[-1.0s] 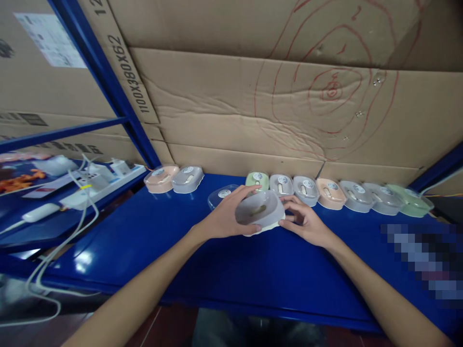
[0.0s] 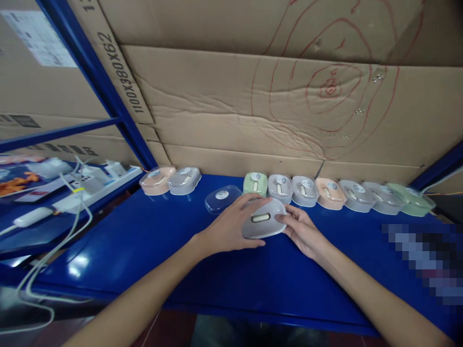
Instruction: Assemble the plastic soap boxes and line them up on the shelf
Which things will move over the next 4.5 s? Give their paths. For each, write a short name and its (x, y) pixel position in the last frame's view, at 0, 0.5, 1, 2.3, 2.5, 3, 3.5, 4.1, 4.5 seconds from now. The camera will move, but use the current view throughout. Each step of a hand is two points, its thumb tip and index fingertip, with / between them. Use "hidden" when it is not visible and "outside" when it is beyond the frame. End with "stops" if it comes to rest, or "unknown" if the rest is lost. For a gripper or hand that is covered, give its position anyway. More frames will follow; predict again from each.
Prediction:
grey slotted soap tray: (263, 219) (264, 214) (270, 216) (270, 220) (270, 220) (271, 223) (230, 183) (222, 195) (224, 192)
cream soap box base: (263, 221) (264, 216) (270, 219) (270, 223) (269, 223) (271, 225) (230, 186) (221, 198) (224, 195)
clear lid with sticker: (222, 198) (222, 198) (228, 195) (270, 217) (270, 217) (270, 219) (228, 180) (222, 191) (224, 188)
left hand: (266, 247)/(273, 200) (259, 212)/(256, 207) (238, 197)/(233, 180) (274, 240)/(268, 202) (274, 239)/(267, 202) (270, 246)/(266, 202) (234, 195)/(220, 175) (222, 193)/(213, 177) (222, 200)/(222, 188)
right hand: (274, 216)/(273, 208) (276, 214)/(276, 206) (280, 207)/(277, 206) (286, 200)/(272, 204) (280, 202)/(273, 207) (276, 208)/(276, 212) (279, 202)/(272, 209) (276, 206)/(270, 211) (276, 206)/(270, 210)

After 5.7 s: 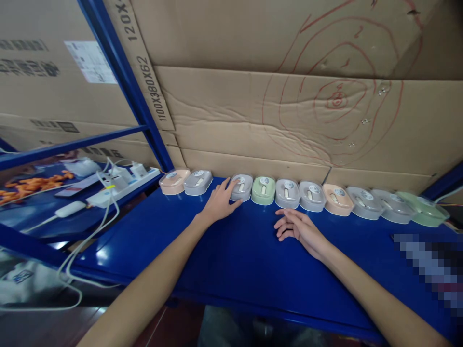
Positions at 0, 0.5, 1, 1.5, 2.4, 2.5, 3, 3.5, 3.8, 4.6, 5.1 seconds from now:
grey slotted soap tray: (198, 182) (202, 181) (208, 185) (277, 228) (275, 227) (275, 228) (279, 225) (290, 217) (290, 215) (284, 222) (260, 189)
cream soap box base: hidden hidden hidden (276, 232) (275, 232) (274, 232) (277, 230) (289, 222) (289, 219) (283, 228) (292, 216)
clear lid with sticker: (198, 178) (202, 178) (208, 181) (276, 225) (274, 223) (273, 222) (248, 197) (251, 215) (249, 215) (236, 216) (236, 216)
left hand: (242, 198)/(240, 181) (217, 188)/(205, 179) (216, 190)/(205, 176) (275, 252)/(288, 211) (277, 247)/(278, 206) (277, 245)/(277, 205) (258, 209)/(261, 186) (250, 236)/(253, 206) (250, 234)/(251, 203) (279, 247)/(278, 204) (254, 199)/(251, 182)
right hand: (282, 209)/(277, 214) (283, 210)/(276, 214) (282, 210)/(276, 215) (291, 207)/(277, 205) (284, 211)/(274, 211) (287, 212)/(274, 211) (281, 216)/(278, 212) (297, 204)/(294, 202) (302, 201)/(298, 200) (308, 200)/(290, 209) (321, 198)/(301, 202)

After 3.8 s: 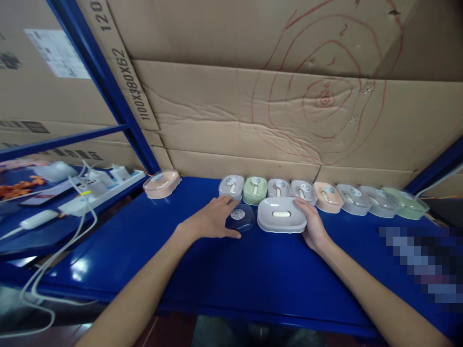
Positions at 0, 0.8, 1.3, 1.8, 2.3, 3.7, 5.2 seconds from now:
grey slotted soap tray: (281, 215) (275, 223) (249, 190) (250, 216) (254, 218) (253, 218) (257, 199)
cream soap box base: (281, 219) (275, 228) (284, 216) (300, 203) (293, 208) (292, 210) (281, 221)
clear lid with sticker: (240, 217) (225, 217) stops
left hand: (242, 236)/(243, 204) (271, 248)/(269, 204) (244, 200)/(242, 183) (247, 233)/(253, 203) (253, 243)/(257, 201) (256, 239)/(261, 203) (254, 221)/(250, 184)
right hand: (293, 200)/(290, 199) (299, 199)/(282, 209) (312, 196)/(293, 201) (329, 192)/(309, 191) (322, 191)/(303, 193) (321, 191)/(301, 194) (306, 195)/(288, 202)

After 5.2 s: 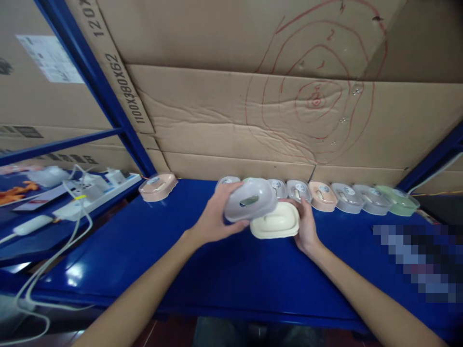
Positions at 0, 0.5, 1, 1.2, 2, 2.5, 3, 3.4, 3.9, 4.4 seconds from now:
grey slotted soap tray: (250, 200) (267, 222) (266, 218) (269, 216) (272, 218) (266, 226) (266, 228) (267, 230) (243, 196) (200, 189)
cream soap box base: (276, 221) (266, 227) (266, 221) (268, 218) (271, 221) hidden hidden hidden hidden hidden
clear lid with sticker: (220, 218) (220, 218) (220, 218) (220, 218) (235, 202) (264, 223) (264, 224) (265, 226) (241, 193) (201, 185)
left hand: (248, 221)/(244, 185) (263, 248)/(267, 207) (263, 243)/(265, 202) (255, 230)/(255, 191) (243, 215)/(240, 191) (265, 246)/(269, 211) (267, 247)/(270, 211) (265, 250)/(271, 211) (244, 211)/(240, 178) (209, 193)/(195, 178)
right hand: (300, 194)/(282, 202) (277, 211)/(274, 208) (272, 212)/(273, 202) (275, 210)/(276, 202) (285, 199)/(279, 204) (280, 201)/(269, 212) (271, 207)/(266, 210) (269, 211)/(266, 211) (278, 202)/(265, 212) (275, 205)/(265, 213)

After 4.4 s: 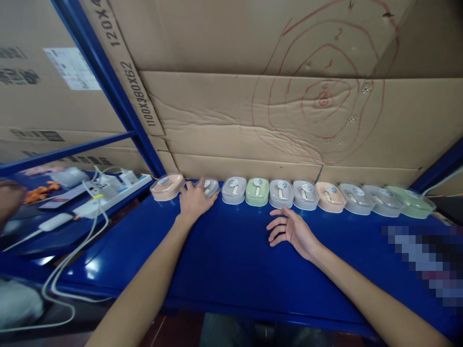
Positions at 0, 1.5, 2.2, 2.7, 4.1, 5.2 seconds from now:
pink slotted soap tray: (167, 188) (174, 188) (256, 198) (272, 223) (284, 214) (273, 226)
cream soap box base: hidden hidden (256, 201) (272, 226) (285, 218) (275, 230)
clear lid with sticker: (167, 183) (174, 185) (253, 195) (271, 219) (244, 207) (228, 214)
left hand: (216, 193)/(202, 179) (189, 188)/(162, 182) (256, 218)/(255, 184) (271, 247)/(277, 208) (244, 219)/(246, 200) (273, 251)/(275, 207)
right hand: (281, 206)/(272, 214) (277, 209)/(269, 218) (286, 201)/(271, 210) (283, 203)/(276, 201) (299, 200)/(294, 202) (289, 202)/(279, 208)

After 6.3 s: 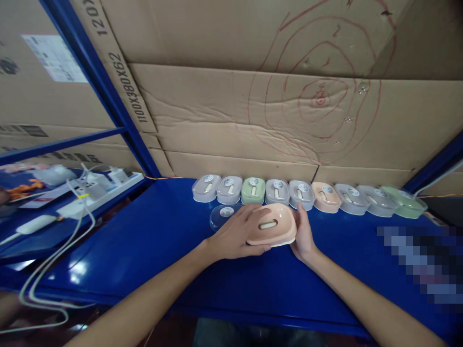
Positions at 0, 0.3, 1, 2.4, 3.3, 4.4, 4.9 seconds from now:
pink slotted soap tray: (271, 225) (262, 209) (265, 226) (246, 220) (244, 220) (260, 227) (263, 225)
cream soap box base: (272, 230) (277, 228) (297, 199) (287, 222) (284, 225) (262, 230) (263, 229)
left hand: (268, 249)/(273, 212) (262, 229)/(262, 200) (264, 251)/(262, 226) (250, 243)/(246, 217) (244, 239)/(252, 206) (259, 250)/(270, 212) (261, 247)/(271, 210)
right hand: (295, 200)/(276, 211) (285, 204)/(278, 207) (314, 193)/(309, 190) (294, 210)/(297, 217) (293, 243)/(290, 222) (265, 248)/(266, 204) (269, 222)/(267, 209)

